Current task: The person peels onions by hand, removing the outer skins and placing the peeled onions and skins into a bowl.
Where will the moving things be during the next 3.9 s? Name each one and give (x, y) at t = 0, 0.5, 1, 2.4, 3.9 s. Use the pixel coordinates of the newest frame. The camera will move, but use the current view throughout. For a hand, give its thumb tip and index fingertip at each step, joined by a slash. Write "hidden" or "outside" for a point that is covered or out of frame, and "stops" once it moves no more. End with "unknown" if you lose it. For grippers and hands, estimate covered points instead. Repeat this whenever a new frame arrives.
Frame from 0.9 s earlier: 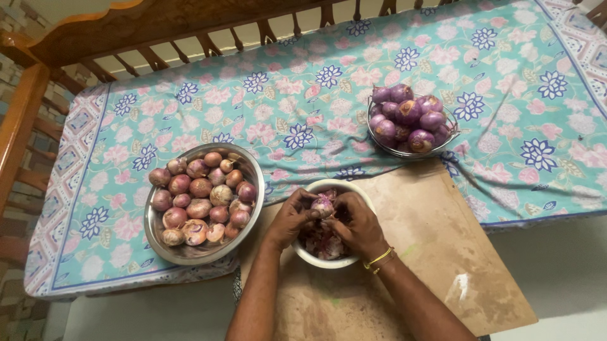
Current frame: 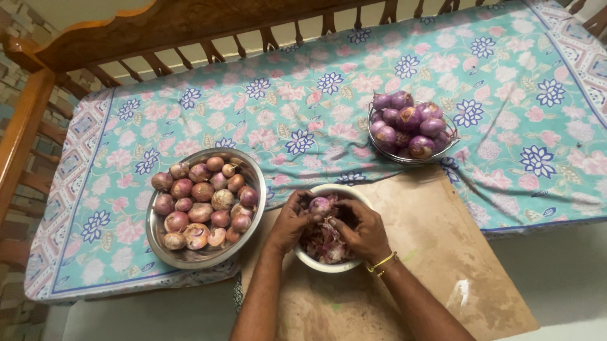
left hand: (322, 217)/(314, 195) (324, 228)/(323, 201) (325, 229)/(322, 204) (321, 212)/(317, 197) (323, 230)/(319, 210)

